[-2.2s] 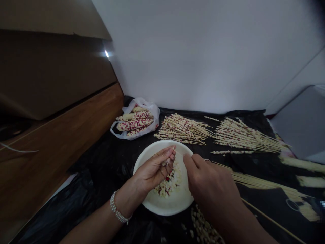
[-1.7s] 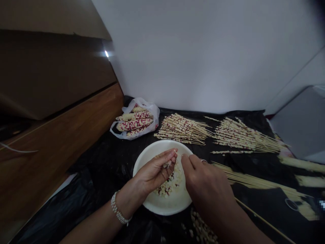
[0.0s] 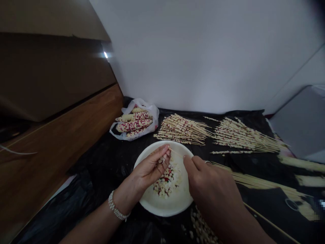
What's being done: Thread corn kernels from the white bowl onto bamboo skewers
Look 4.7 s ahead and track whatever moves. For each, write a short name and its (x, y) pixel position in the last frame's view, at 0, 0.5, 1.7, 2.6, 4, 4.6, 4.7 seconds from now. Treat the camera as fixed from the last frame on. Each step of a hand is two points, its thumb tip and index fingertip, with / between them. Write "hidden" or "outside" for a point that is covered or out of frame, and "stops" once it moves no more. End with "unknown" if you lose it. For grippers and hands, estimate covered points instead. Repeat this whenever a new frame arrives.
handful of corn kernels: (162, 160) (164, 162) (165, 162) (163, 162) (170, 166) (166, 162) (165, 161)
left hand: (166, 150)/(167, 146) (171, 152)/(169, 149) (169, 154)/(171, 149) (168, 151)/(168, 145) (175, 155)/(177, 153) (170, 154)/(171, 148) (169, 153)/(169, 147)
right hand: (196, 172)/(188, 172) (198, 178)/(188, 178) (194, 169)/(189, 170) (197, 172)/(191, 173) (193, 170)/(186, 168) (195, 169)/(191, 170) (196, 170)/(190, 171)

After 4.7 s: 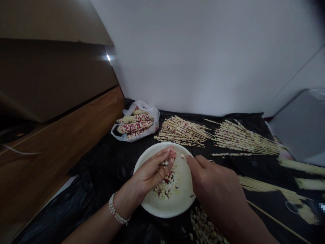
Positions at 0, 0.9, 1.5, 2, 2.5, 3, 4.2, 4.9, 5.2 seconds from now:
left hand: (170, 154)/(170, 148) (170, 152)/(170, 147) (170, 154)/(173, 151) (171, 153)/(173, 150) (172, 153)/(172, 149) (168, 150)/(169, 146) (169, 152)/(170, 150) (174, 167)/(177, 153) (175, 160)/(176, 153)

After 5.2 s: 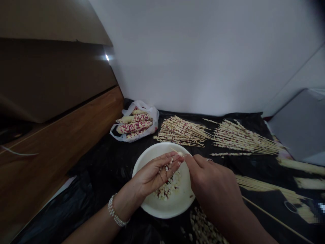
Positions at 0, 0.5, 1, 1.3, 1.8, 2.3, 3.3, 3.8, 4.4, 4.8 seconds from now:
handful of corn kernels: (169, 165) (165, 163) stops
left hand: (174, 160)/(175, 153) (169, 154)/(171, 147) (168, 152)/(171, 147) (167, 150)/(169, 147) (167, 150)/(168, 148) (167, 153)/(168, 147) (167, 153)/(166, 145) (168, 152)/(170, 147) (167, 151)/(168, 147) (167, 152)/(167, 148)

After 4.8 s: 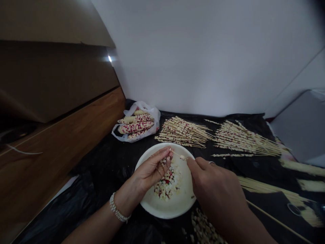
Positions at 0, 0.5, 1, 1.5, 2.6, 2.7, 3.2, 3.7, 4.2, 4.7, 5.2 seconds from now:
handful of corn kernels: (164, 162) (166, 163) (171, 170) (167, 164) (164, 163) (164, 163) (165, 164) (165, 166) (168, 168) (162, 164) (161, 164)
left hand: (168, 153)/(168, 148) (170, 153)/(171, 148) (175, 158)/(176, 154) (174, 161)/(174, 151) (169, 152)/(172, 147) (169, 153)/(171, 148) (170, 152)/(172, 148) (170, 153)/(174, 148) (175, 162)/(177, 154) (169, 153)/(170, 148) (167, 152)/(170, 148)
right hand: (199, 174)/(192, 174) (197, 174)/(190, 175) (192, 170)/(187, 173) (195, 170)/(190, 170) (197, 172)/(191, 175) (197, 172)/(191, 175) (195, 172)/(188, 174) (192, 172)/(185, 172) (193, 168)/(188, 169) (194, 171)/(189, 174) (195, 170)/(189, 173)

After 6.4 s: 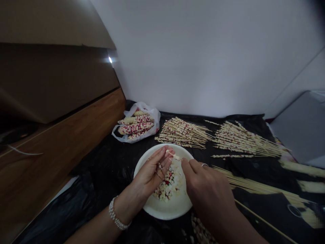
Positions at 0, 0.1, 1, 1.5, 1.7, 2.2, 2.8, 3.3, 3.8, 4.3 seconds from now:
left hand: (166, 152)/(166, 147) (166, 153)/(166, 147) (170, 155)/(170, 148) (170, 160)/(169, 155) (172, 160)/(173, 153) (168, 153)/(169, 147) (167, 150)/(170, 146) (168, 152)/(168, 147) (169, 154)/(169, 150) (172, 160)/(172, 151)

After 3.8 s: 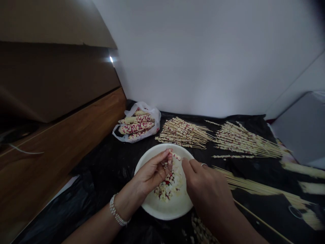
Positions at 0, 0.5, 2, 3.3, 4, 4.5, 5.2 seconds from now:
handful of corn kernels: (166, 164) (167, 165) (164, 161) (164, 162) (167, 165) (150, 151) (151, 154)
left hand: (169, 154)/(169, 150) (172, 160)/(173, 151) (166, 151)/(168, 147) (168, 152)/(167, 147) (169, 152)/(171, 148) (150, 141)/(152, 137) (149, 144)/(152, 141)
right hand: (192, 171)/(186, 173) (193, 168)/(187, 171) (192, 171)/(185, 171) (192, 172)/(186, 172) (188, 169)/(181, 166) (201, 176)/(194, 179) (199, 182)/(188, 182)

